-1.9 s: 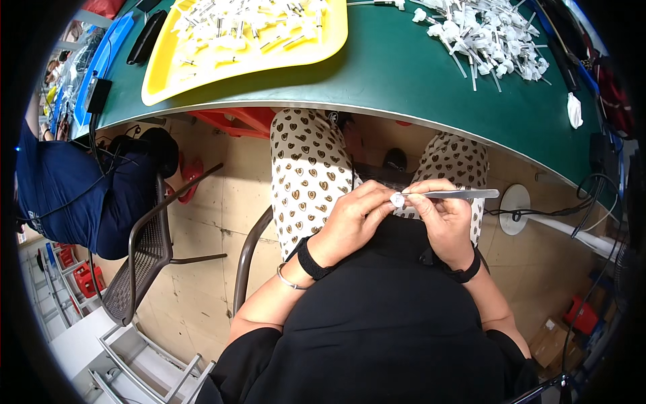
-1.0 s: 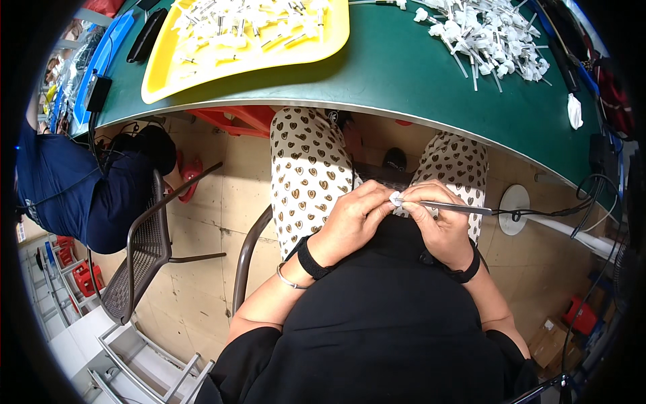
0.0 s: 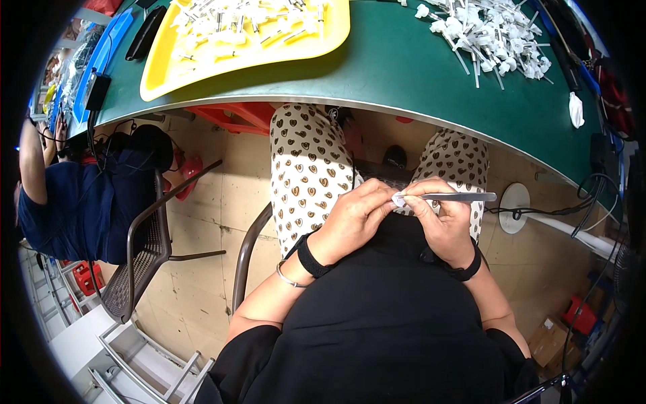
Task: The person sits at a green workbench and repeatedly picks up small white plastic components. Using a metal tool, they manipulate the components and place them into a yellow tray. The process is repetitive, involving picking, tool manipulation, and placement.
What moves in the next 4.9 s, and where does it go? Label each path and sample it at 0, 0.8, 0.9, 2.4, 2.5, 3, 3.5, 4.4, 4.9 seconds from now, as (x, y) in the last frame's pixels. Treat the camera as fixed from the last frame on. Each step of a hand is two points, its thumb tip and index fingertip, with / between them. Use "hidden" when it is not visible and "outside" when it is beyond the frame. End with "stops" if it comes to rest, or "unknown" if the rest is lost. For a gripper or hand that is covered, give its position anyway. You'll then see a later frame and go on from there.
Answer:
white plastic component: (399, 200) (399, 200) (399, 200) (399, 199) (399, 199) (399, 198) (399, 197) (397, 193) (392, 185)
left hand: (392, 207)/(398, 195) (392, 207)/(398, 196) (392, 207)/(398, 196) (390, 206)/(396, 197) (390, 205)/(396, 197) (391, 204)/(396, 196) (392, 205)/(399, 194) (385, 197)/(392, 186) (387, 195)/(386, 176)
right hand: (408, 198)/(407, 194) (409, 197)/(407, 196) (409, 197)/(408, 196) (412, 194)/(411, 190) (413, 193)/(412, 190) (413, 195)/(413, 190) (415, 193)/(413, 189) (420, 199)/(423, 188) (423, 195)/(425, 185)

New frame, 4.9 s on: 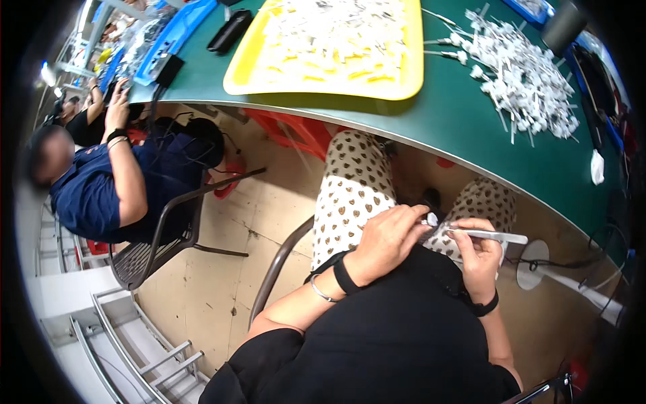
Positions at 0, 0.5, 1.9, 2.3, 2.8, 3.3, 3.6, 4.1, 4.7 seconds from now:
white plastic component: (431, 219) (361, 61) hidden hidden hidden hidden hidden hidden hidden
white plastic component: hidden hidden (467, 123) (425, 216) (429, 225) stops
left hand: (424, 227)/(427, 210) (357, 85)/(340, 46) (463, 140)/(457, 113) (425, 225)/(427, 217) (429, 232)/(425, 224) stops
right hand: (455, 233)/(458, 224) (459, 231)/(462, 226) (464, 231)/(464, 226) (458, 236)/(463, 224) (449, 234)/(452, 221) (445, 229)/(445, 223) stops

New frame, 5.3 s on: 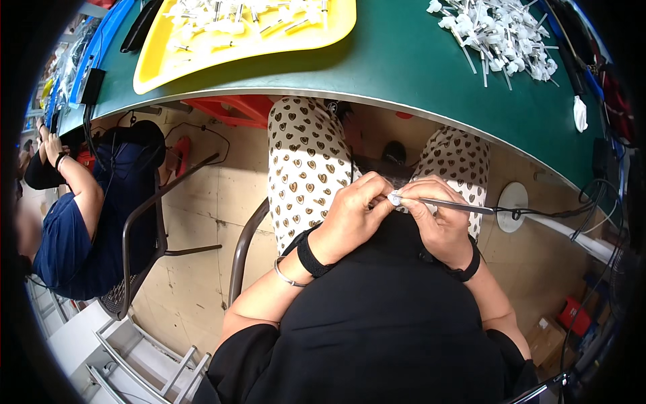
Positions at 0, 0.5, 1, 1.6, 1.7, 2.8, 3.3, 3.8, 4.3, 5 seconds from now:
metal tweezers: (447, 204) (447, 211) (430, 233) (437, 228) (437, 228) (450, 200) stops

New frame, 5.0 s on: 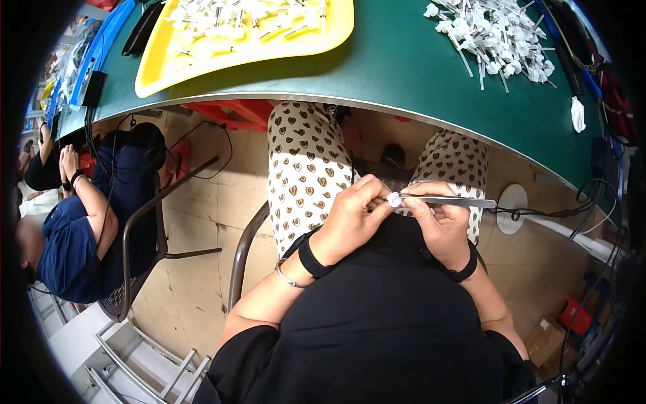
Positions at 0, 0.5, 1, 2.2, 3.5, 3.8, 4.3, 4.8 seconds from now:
metal tweezers: (448, 200) (447, 199) (448, 198) (450, 205) (436, 214) (452, 205) (464, 200) (463, 202)
white plastic component: (394, 199) (393, 201) (393, 199) (394, 198) (393, 205) (396, 200) (386, 175) (394, 180)
left hand: (394, 203)/(388, 200) (395, 202)/(388, 201) (393, 203)/(388, 200) (393, 203)/(390, 199) (392, 208)/(388, 203) (397, 206)/(393, 201) (387, 183)/(386, 170) (387, 185)/(389, 170)
right hand: (409, 200)/(409, 193) (406, 199)/(406, 193) (408, 198)/(407, 191) (407, 201)/(409, 193) (401, 206)/(400, 203) (409, 205)/(412, 194) (423, 199)/(428, 187) (424, 201)/(429, 191)

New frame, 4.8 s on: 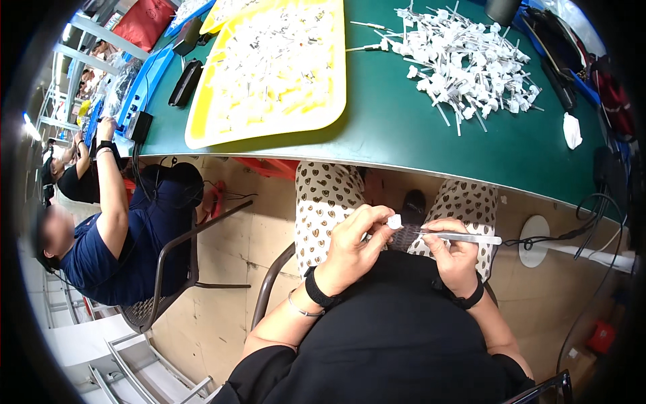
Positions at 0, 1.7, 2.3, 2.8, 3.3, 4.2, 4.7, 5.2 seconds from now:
metal tweezers: (459, 236) (473, 227) (457, 233) (451, 238) (454, 237) (454, 234) (457, 239) (416, 231)
white plastic component: hidden (405, 217) (405, 228) (405, 231) (404, 234) (404, 236) (400, 230) (390, 219)
left hand: (389, 225)/(389, 212) (405, 225)/(409, 217) (400, 235)/(403, 227) (402, 236)/(406, 232) (403, 239)/(408, 235) (402, 240)/(409, 233) (400, 237)/(400, 229) (391, 228)/(396, 216)
right hand: (424, 238)/(429, 229) (441, 232)/(442, 218) (418, 236)/(419, 223) (412, 237)/(415, 228) (416, 236)/(415, 230) (418, 236)/(417, 229) (419, 239)/(422, 227) (415, 238)/(409, 225)

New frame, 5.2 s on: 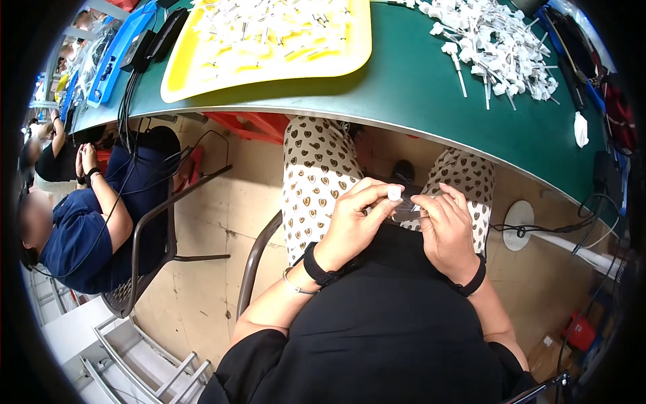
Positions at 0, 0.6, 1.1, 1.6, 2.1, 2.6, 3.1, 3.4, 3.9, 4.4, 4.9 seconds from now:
metal tweezers: (424, 207) (420, 209) (422, 212) (421, 212) (422, 210) (417, 212) (421, 205) (424, 209) (452, 195) (467, 215) (460, 218)
white plastic component: (395, 192) (397, 197) (397, 196) (397, 198) (402, 197) (395, 201) (402, 216) (405, 217) (407, 223) (404, 213) (404, 213)
left hand: (395, 202)/(401, 188) (383, 207)/(400, 193) (385, 208)/(400, 193) (385, 208)/(400, 194) (390, 211)/(400, 198) (383, 211)/(398, 198) (398, 221)/(403, 213) (400, 224)/(406, 215) (403, 231)/(410, 220) (405, 220)/(410, 211) (406, 219)/(407, 210)
right hand: (420, 214)/(417, 200) (420, 214)/(417, 196) (421, 216)/(416, 198) (420, 218)/(415, 199) (425, 215)/(419, 198) (423, 216)/(416, 195) (422, 210)/(420, 190) (405, 221)/(408, 206) (435, 200)/(424, 207) (440, 223)/(435, 203) (423, 222)/(425, 203)

